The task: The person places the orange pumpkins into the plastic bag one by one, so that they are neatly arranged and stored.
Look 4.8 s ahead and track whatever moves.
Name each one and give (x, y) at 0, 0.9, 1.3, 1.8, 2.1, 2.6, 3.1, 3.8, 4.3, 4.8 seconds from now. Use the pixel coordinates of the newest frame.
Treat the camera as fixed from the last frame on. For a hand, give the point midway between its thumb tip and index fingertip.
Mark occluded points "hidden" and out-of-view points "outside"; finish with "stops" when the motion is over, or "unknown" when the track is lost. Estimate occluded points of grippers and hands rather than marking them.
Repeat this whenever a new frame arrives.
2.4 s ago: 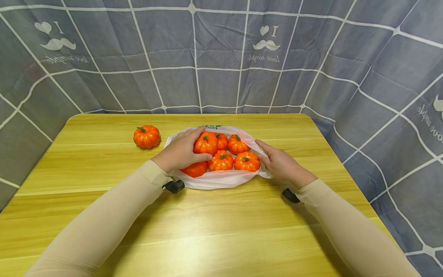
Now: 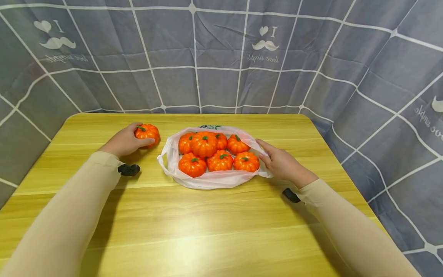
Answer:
small orange pumpkin: (147, 136) (148, 136) (148, 135) (165, 116) (206, 126) (237, 134) (237, 142) stops
left hand: (145, 130) (145, 131) (144, 129) (164, 113) (205, 122) (234, 133) (234, 140) stops
right hand: (255, 148) (255, 148) (255, 148) (254, 147) (255, 147) (256, 148) (256, 148) (258, 145) (261, 139) (264, 134)

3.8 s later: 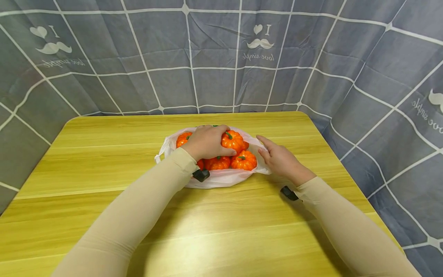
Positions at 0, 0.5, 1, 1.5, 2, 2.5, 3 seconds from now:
right hand: (256, 143) (258, 137) stops

